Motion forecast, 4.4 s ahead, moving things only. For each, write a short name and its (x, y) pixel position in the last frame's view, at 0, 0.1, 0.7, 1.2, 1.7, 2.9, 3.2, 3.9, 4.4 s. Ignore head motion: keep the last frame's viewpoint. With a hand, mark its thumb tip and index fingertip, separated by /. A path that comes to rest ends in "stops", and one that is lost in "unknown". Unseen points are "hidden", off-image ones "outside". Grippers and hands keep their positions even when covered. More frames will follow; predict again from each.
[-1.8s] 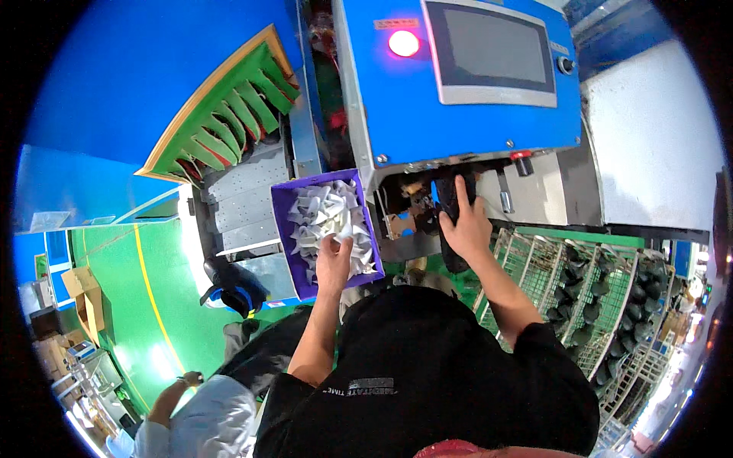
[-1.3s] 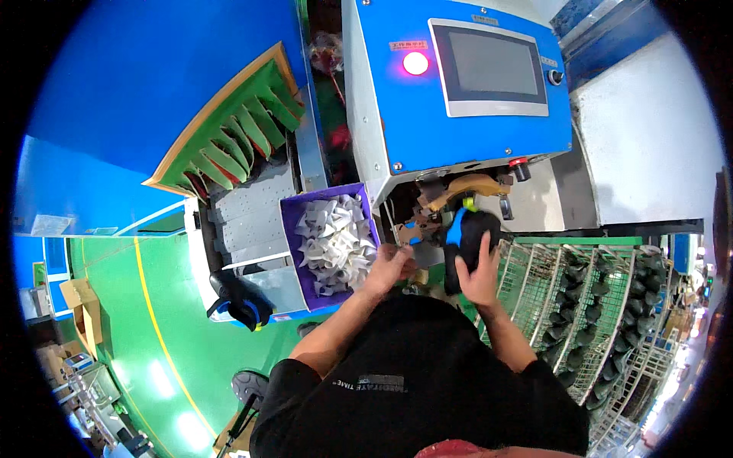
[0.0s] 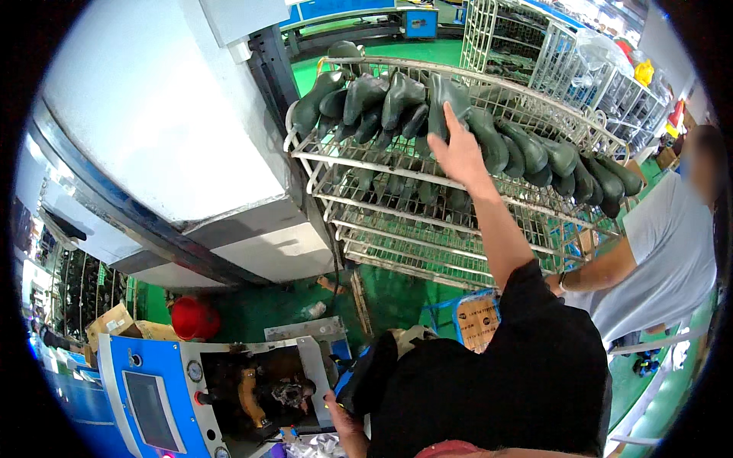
black and blue shoe: (364, 376) (366, 375) outside outside (571, 448) hidden hidden hidden hidden
black and blue shoe: outside outside outside outside (585, 454) hidden hidden hidden hidden
black and blue shoe: hidden hidden outside outside outside outside outside (296, 396) (304, 388)
dark green shoe last: hidden hidden hidden hidden hidden hidden hidden (281, 407) (294, 402)
left hand: (324, 395)/(344, 384) (325, 392)/(343, 382) outside outside (583, 436)/(589, 427) outside outside (302, 451)/(309, 439) (315, 420)/(313, 419)
right hand: (426, 145)/(442, 110) (428, 122)/(442, 102) (327, 316)/(323, 310) (297, 387)/(288, 385) (295, 434)/(289, 436) (228, 452)/(202, 444) outside (275, 386)/(275, 388) (298, 390)/(276, 365)

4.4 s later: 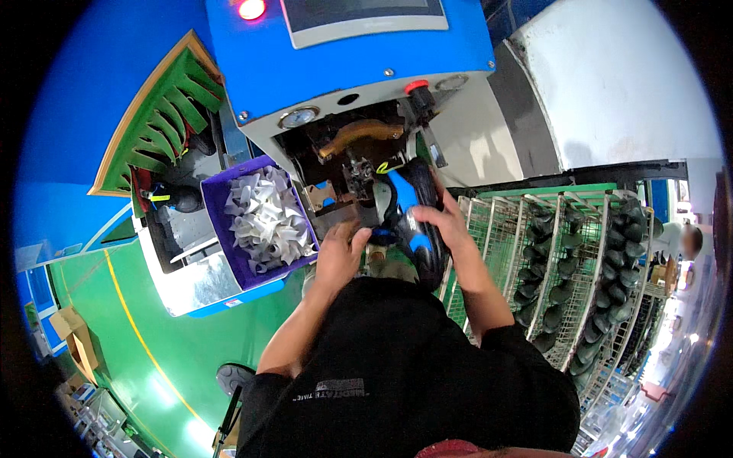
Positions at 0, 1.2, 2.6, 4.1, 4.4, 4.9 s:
black and blue shoe: (416, 220) (356, 195) (405, 252) (197, 283) stops
black and blue shoe: (175, 198) hidden hidden (190, 200) (195, 208) (255, 224)
dark green shoe last: (384, 202) hidden (472, 386) hidden hidden hidden
dark green shoe last: hidden hidden hidden hidden (164, 199) (206, 228)
left hand: (366, 233)/(356, 224) (334, 205)/(353, 224) (439, 243)/(423, 249) (189, 197)/(176, 208) (185, 199)/(182, 203) (232, 271)/(231, 232)
right hand: (414, 213)/(425, 174) (365, 237)/(375, 202) (467, 387)/(472, 384) (307, 114)/(309, 78) (311, 129)/(309, 85) (264, 249)/(265, 175)

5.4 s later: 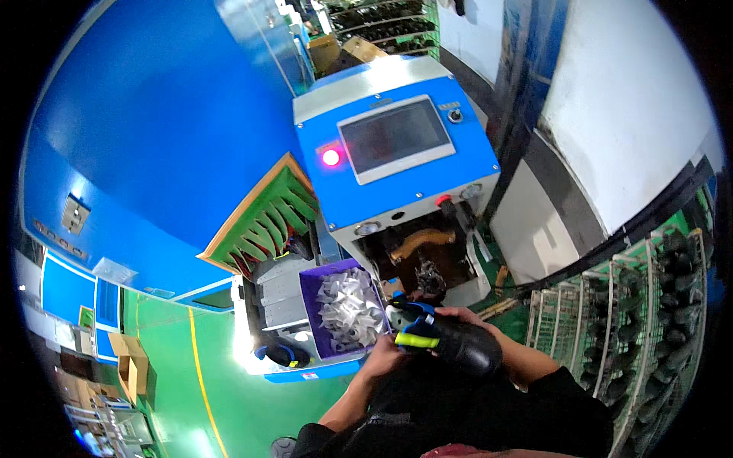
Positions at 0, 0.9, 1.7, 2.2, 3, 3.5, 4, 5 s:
black and blue shoe: (283, 355) (283, 355) (283, 355) (283, 355) hidden hidden hidden (263, 361)
black and blue shoe: (447, 339) (452, 286) (432, 274) (430, 350) (442, 349) (494, 368) (486, 365) (276, 348)
dark green shoe last: (403, 317) hidden hidden (447, 291) (526, 395) outside hidden hidden
small white paper slip: hidden (396, 321) (360, 313) hidden hidden hidden hidden hidden
left hand: (417, 347)/(414, 342) (401, 327)/(391, 325) (369, 316)/(366, 317) (431, 328)/(446, 348) (435, 318)/(433, 321) (500, 344)/(487, 342) (473, 347)/(465, 346) (299, 369)/(291, 369)
right hand: (440, 316)/(430, 315) (450, 280)/(466, 243) (432, 273)/(444, 236) (445, 372)/(452, 334) (531, 416)/(528, 410) outside outside (477, 325)/(477, 316)

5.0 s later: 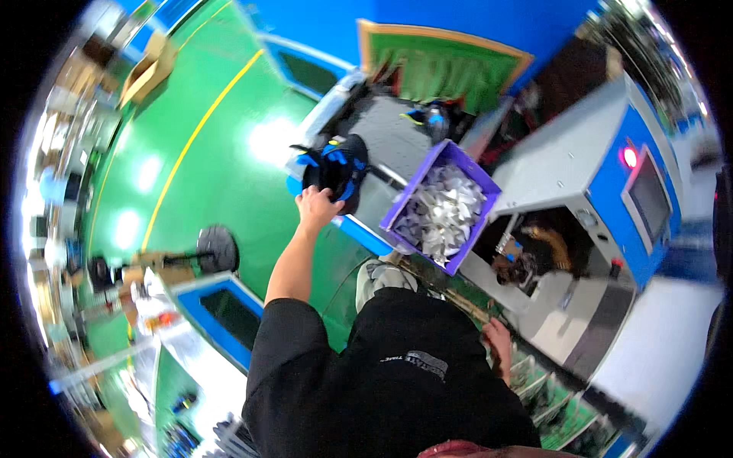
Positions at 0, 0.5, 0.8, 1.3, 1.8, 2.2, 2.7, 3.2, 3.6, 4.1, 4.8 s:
black and blue shoe: (317, 169) (188, 375) (189, 391) hidden hidden hidden hidden hidden hidden hidden hidden
black and blue shoe: (347, 172) (202, 363) (201, 383) hidden hidden hidden hidden hidden hidden hidden hidden
black and blue shoe: (434, 120) (434, 120) (434, 120) (423, 122) (400, 122) (508, 238) (547, 309) (531, 349) (532, 333) (544, 287) (549, 283)
dark green shoe last: hidden hidden hidden hidden hidden hidden (513, 263) (502, 305) (492, 304) hidden hidden
small white paper slip: hidden hidden hidden hidden hidden hidden hidden (526, 290) (507, 287) (466, 262) hidden
left hand: (338, 207)/(327, 198) (211, 380)/(207, 381) (292, 253)/(288, 250) (436, 147)/(419, 135) (383, 139)/(381, 139) (445, 293)/(446, 251) (485, 248)/(482, 260) (527, 288)/(518, 297) (510, 292)/(498, 288) (468, 266)/(455, 259) (478, 254)/(467, 253)
right hand: (486, 324)/(489, 316) (489, 283)/(489, 266) (575, 233)/(587, 218) (574, 225)/(599, 212) (571, 211)/(589, 201) (493, 247)/(532, 214) (548, 308)/(553, 276) (534, 344)/(523, 320) (530, 331)/(532, 311) (528, 275)/(564, 268) (522, 279)/(565, 279)

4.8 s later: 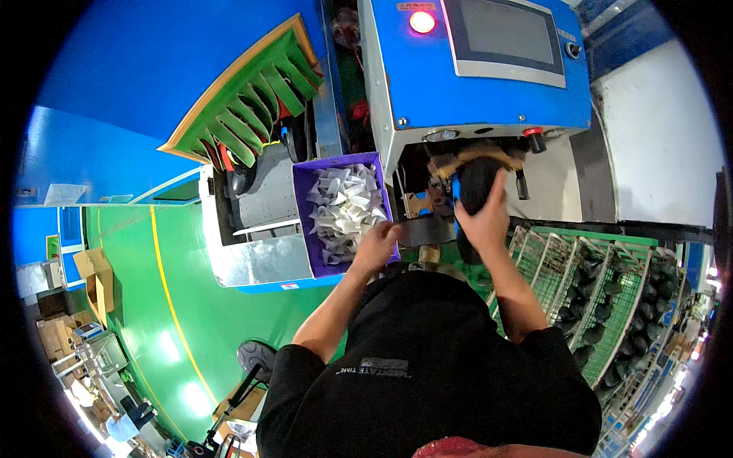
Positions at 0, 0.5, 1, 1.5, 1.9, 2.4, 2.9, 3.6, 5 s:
black and blue shoe: (476, 206) (459, 305) (429, 288) (510, 321) (533, 317) (525, 306) (512, 300) (308, 254) (252, 262)
black and blue shoe: (240, 176) (240, 176) (240, 176) (240, 176) (240, 176) (240, 176) (240, 176) (240, 176) (268, 202)
dark green shoe last: hidden (469, 218) (488, 239) (539, 297) (557, 315) (558, 342) (540, 392) hidden hidden
left hand: (400, 229)/(395, 230) (461, 266)/(466, 285) (388, 252)/(392, 257) (478, 297)/(460, 280) (500, 298)/(487, 282) (508, 287)/(499, 263) (501, 286)/(493, 266) (280, 292)/(283, 267) (267, 214)/(261, 207)
right hand: (459, 211)/(499, 176) (485, 296)/(501, 268) (514, 274)/(487, 264) (527, 316)/(520, 331) (543, 329)/(549, 323) (548, 365)/(554, 351) (543, 393)/(544, 397) (574, 356)/(576, 363) (440, 134)/(450, 100)

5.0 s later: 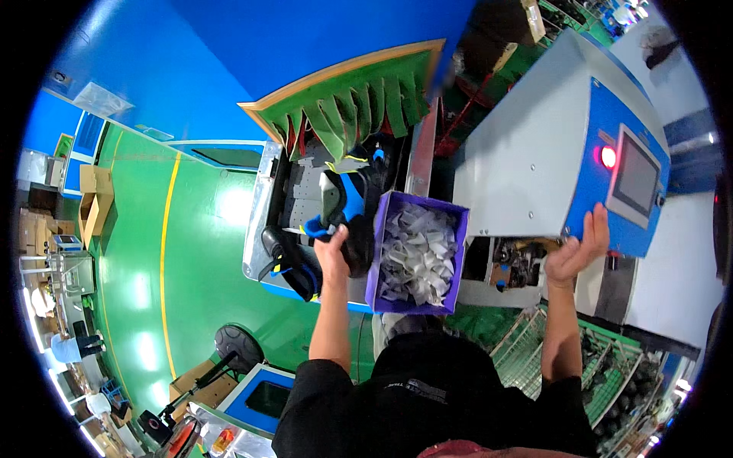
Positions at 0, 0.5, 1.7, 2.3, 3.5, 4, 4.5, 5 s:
black and blue shoe: (291, 263) (291, 263) (291, 263) (291, 263) hidden hidden hidden (277, 254)
black and blue shoe: (350, 218) (522, 342) (556, 303) (543, 288) (517, 381) (523, 388) (531, 373) (315, 275)
dark green shoe last: (331, 197) (465, 297) hidden hidden (560, 367) outside hidden hidden
small white paper slip: hidden (460, 276) (464, 307) (420, 270) hidden hidden hidden hidden
left hand: (343, 229)/(335, 218) (473, 365)/(473, 301) (469, 312)/(455, 308) (431, 278)/(418, 275) (503, 329)/(490, 336) (518, 352)/(505, 344) (479, 343)/(475, 332) (321, 291)/(308, 281)
right hand: (571, 239)/(589, 216) (517, 321)/(509, 275) (536, 289)/(563, 256) (525, 277)/(557, 253) (530, 392)/(551, 380) outside (498, 456)/outside (550, 349)/(558, 342)

